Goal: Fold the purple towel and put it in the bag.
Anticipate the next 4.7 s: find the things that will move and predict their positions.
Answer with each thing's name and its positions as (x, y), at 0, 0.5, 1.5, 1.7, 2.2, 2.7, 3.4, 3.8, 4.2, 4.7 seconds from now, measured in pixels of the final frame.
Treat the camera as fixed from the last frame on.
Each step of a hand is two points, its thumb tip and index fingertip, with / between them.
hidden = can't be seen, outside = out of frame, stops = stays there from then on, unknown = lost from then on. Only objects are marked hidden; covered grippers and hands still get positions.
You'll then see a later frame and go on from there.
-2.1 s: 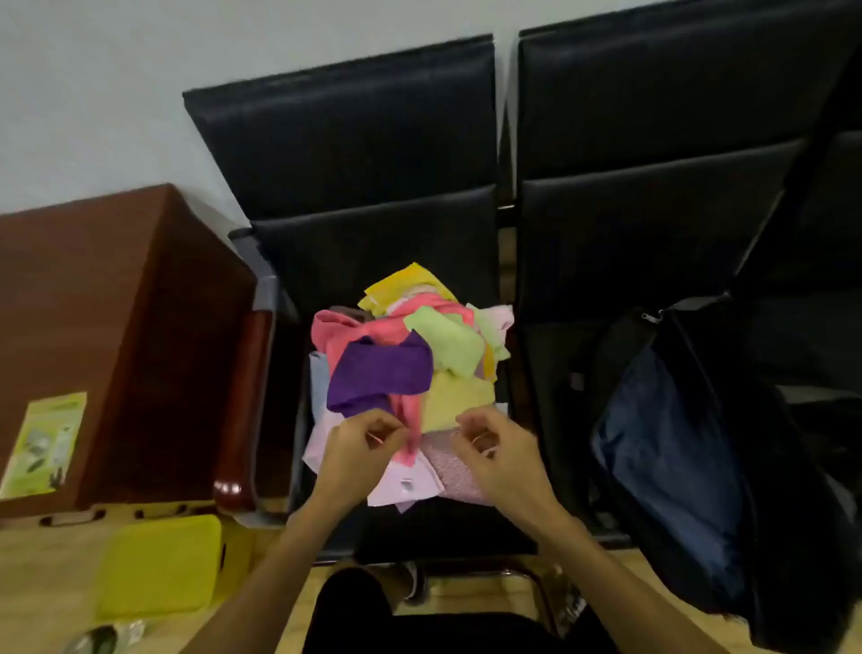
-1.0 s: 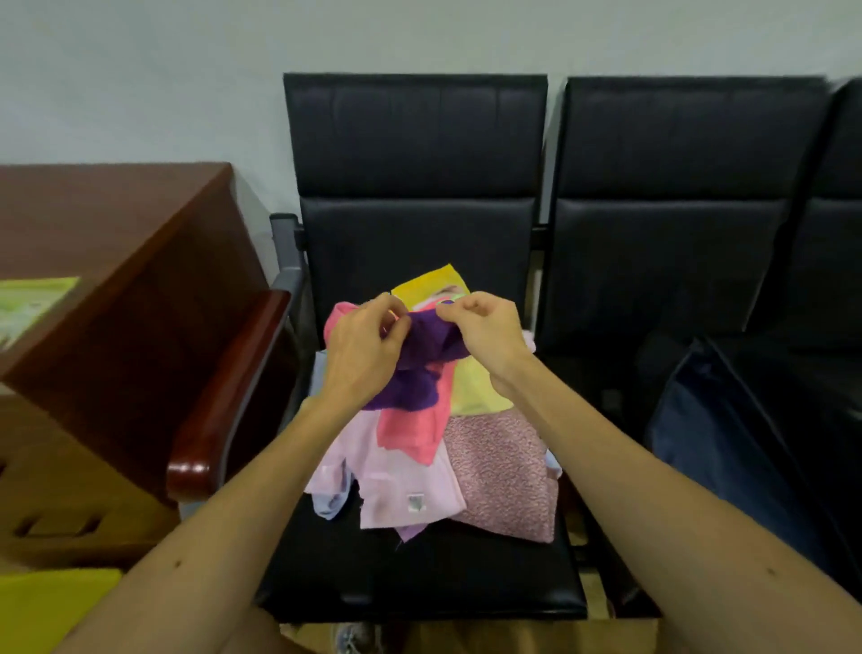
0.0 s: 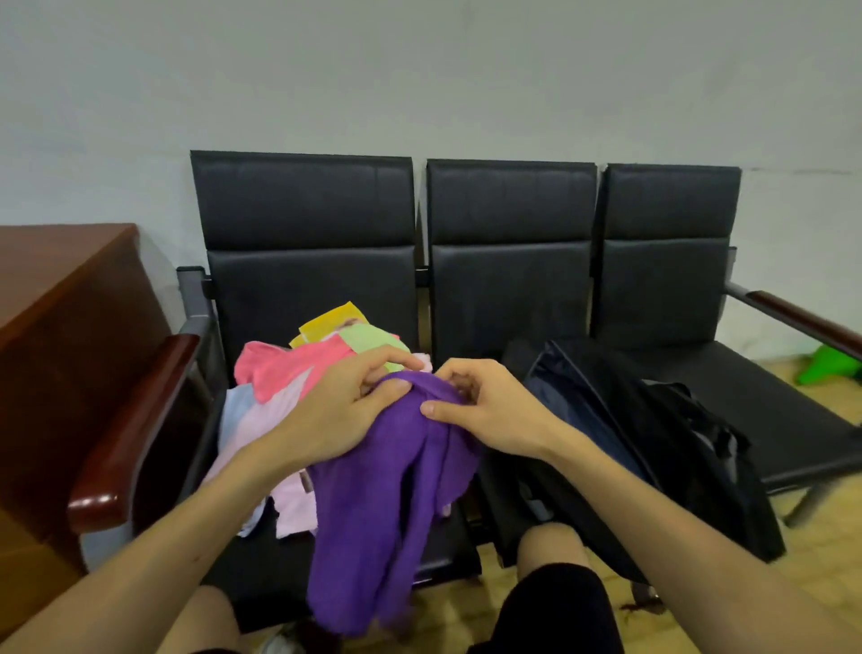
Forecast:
purple towel: (382, 496) (448, 482) (416, 470) (400, 483) (411, 490) (414, 488) (397, 469) (419, 460) (393, 494) (426, 484)
left hand: (406, 380)/(426, 370) (356, 468)/(351, 468) (339, 406)/(340, 431) (371, 417)/(369, 439) (410, 445)/(420, 434) (436, 485)/(431, 444) (357, 422)/(364, 420) (366, 413)/(370, 418) (377, 387)/(387, 397) (362, 434)/(436, 467)
right hand: (422, 403)/(427, 401) (493, 385)/(504, 381) (473, 416)/(466, 442) (443, 433)/(435, 448) (415, 440)/(409, 442) (425, 436)/(412, 443) (447, 425)/(438, 417) (462, 407)/(445, 398) (425, 489)/(407, 483) (429, 440)/(417, 420)

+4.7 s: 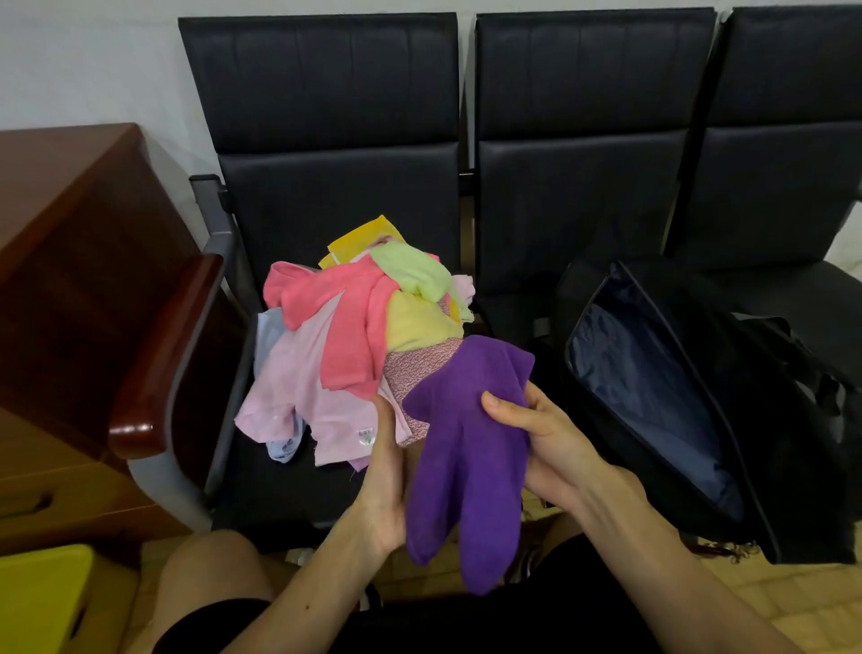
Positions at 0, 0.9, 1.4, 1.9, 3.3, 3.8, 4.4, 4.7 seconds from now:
purple towel: (470, 452) (479, 388) (490, 350) (504, 381) (518, 476) (557, 500) (609, 514) (632, 472)
left hand: (394, 388)/(481, 423) (422, 369)/(430, 329) (389, 321)/(406, 305) (411, 330)/(432, 335) (478, 470)/(485, 449) (479, 479)/(500, 478) (575, 519)/(568, 477) (597, 467)/(595, 438)
right hand: (477, 414)/(460, 377) (515, 363)/(503, 320) (547, 320)/(529, 300) (564, 329)/(542, 336) (549, 456)/(541, 434) (616, 494)/(607, 492) (647, 511)/(647, 472) (670, 470)/(667, 451)

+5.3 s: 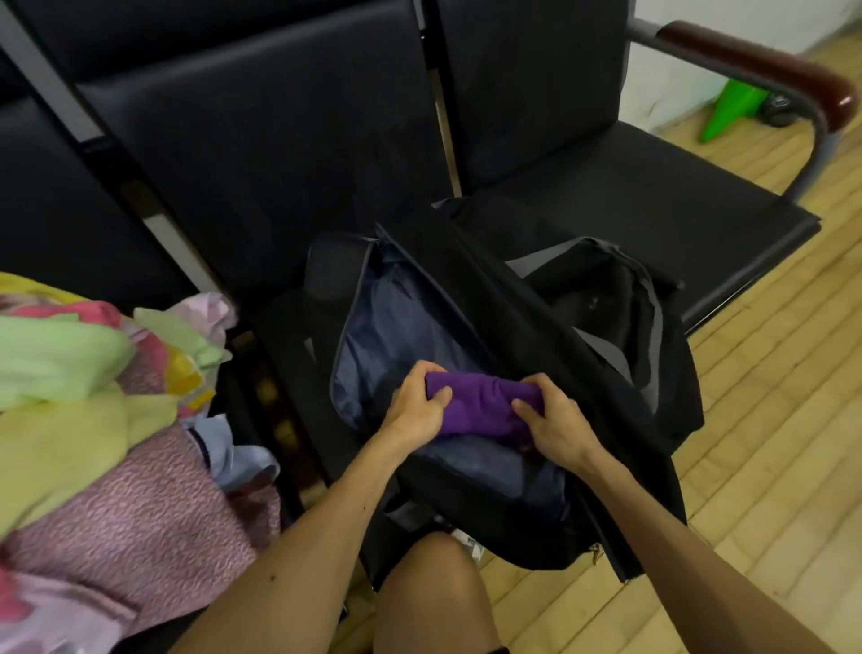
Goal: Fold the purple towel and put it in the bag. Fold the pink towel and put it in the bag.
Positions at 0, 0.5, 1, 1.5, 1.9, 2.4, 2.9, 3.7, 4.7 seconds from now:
purple towel: (481, 406) (468, 395) (463, 399) stops
light pink towel: (65, 618) (65, 618) (65, 618) (65, 618) (44, 628) outside hidden hidden hidden
left hand: (447, 388)/(446, 376) (437, 405)/(414, 386) (314, 472)/(313, 455) (120, 622)/(103, 617) outside outside unknown
right hand: (514, 399)/(514, 386) (490, 377)/(508, 355) (423, 447)/(434, 447) (184, 586)/(194, 558) outside/(108, 640) outside unknown

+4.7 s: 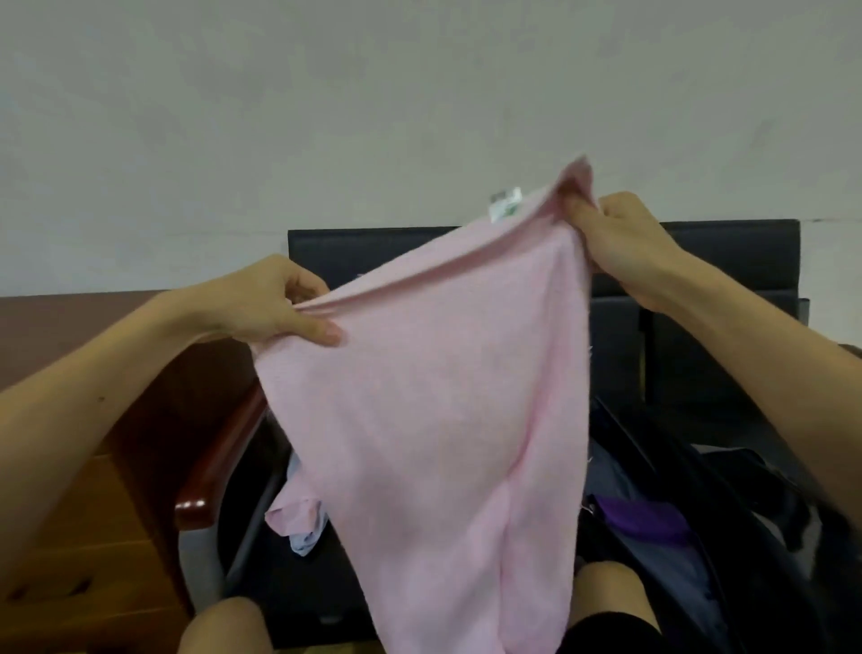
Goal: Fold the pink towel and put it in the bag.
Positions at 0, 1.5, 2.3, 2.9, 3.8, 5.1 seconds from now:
light pink towel: (451, 418) (429, 481) (422, 471) (434, 462) (434, 453) (442, 514)
left hand: (349, 334)/(337, 327) (420, 324)/(430, 349) (410, 305)/(430, 317) (394, 308)/(418, 312) (388, 277)/(405, 296) (417, 442)/(424, 433)
right hand: (554, 182)/(571, 243) (442, 332)/(431, 354) (465, 329)/(486, 310) (477, 338)/(476, 338) (416, 493)/(436, 455) (502, 350)/(463, 367)

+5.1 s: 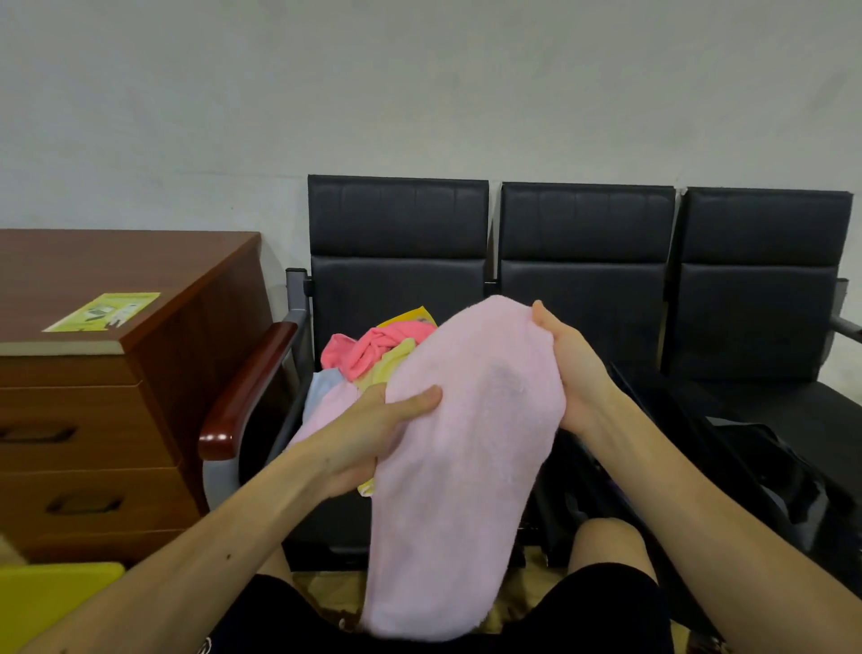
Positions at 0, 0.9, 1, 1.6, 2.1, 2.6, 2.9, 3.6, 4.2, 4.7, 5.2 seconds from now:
light pink towel: (461, 458) (455, 444) (443, 450) (444, 434) (450, 420) (458, 418) (470, 406) (479, 455) (483, 441) (477, 405) (478, 433)
left hand: (442, 388)/(449, 380) (429, 384)/(431, 336) (428, 372)/(434, 344) (427, 321)/(414, 303) (421, 342)/(415, 326) (431, 313)/(431, 309) (438, 267)/(445, 271) (395, 318)/(428, 345) (430, 365)/(408, 329) (437, 353)/(439, 327) (439, 380)/(435, 347)
right hand: (534, 302)/(492, 317) (478, 360)/(466, 354) (466, 404)/(464, 379) (495, 326)/(499, 295) (512, 330)/(516, 313) (525, 328)/(530, 324) (515, 351)/(504, 339) (506, 351)/(482, 345) (511, 362)/(493, 370) (526, 380)/(556, 311) (532, 376)/(537, 384)

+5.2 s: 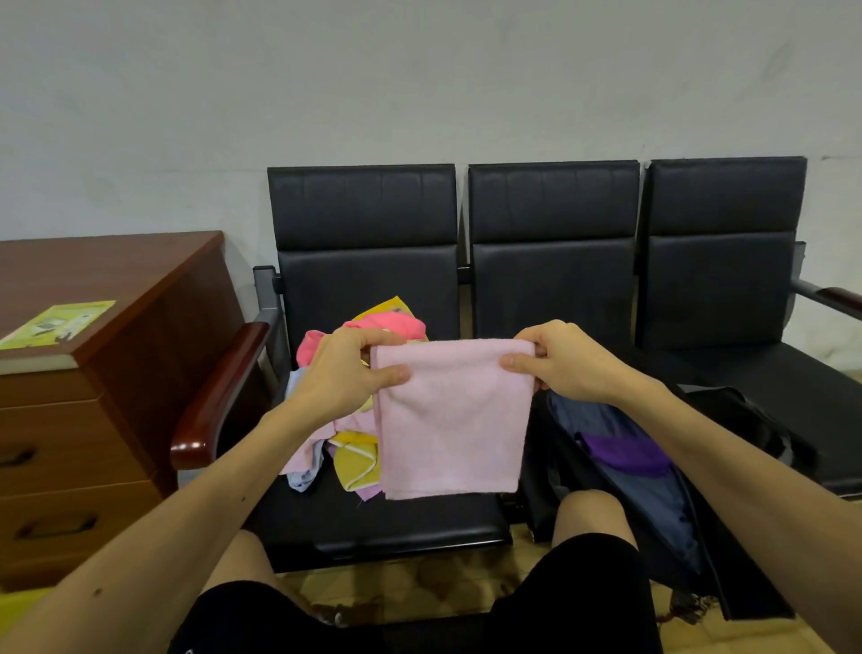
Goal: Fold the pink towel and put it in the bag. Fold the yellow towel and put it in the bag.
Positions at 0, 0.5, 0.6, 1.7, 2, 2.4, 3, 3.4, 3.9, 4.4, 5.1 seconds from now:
light pink towel: (451, 418) (458, 423) (470, 436) (615, 409) (627, 392) (594, 410) (590, 399) (585, 403) stops
pale yellow towel: (392, 373) (392, 373) (392, 373) (392, 373) (392, 373) (392, 373) (392, 373) (392, 373) (396, 370) (381, 306) (385, 329)
left hand: (408, 368)/(403, 335) (429, 365)/(434, 360) (443, 357)/(455, 353) (615, 395)/(611, 388) (618, 384)/(613, 372) (583, 406)/(561, 367) (581, 384)/(589, 380) (433, 383)/(436, 382) (390, 363)/(383, 368) (368, 224)/(365, 239) (339, 102)/(345, 117)
right hand: (502, 357)/(507, 364) (519, 390)/(499, 394) (517, 407)/(497, 408) (636, 389)/(631, 390) (655, 372)/(654, 372) (611, 388)/(623, 374) (587, 389)/(592, 392) (472, 391)/(472, 391) (406, 366)/(408, 352) (402, 325)/(413, 298) (424, 279)/(435, 258)

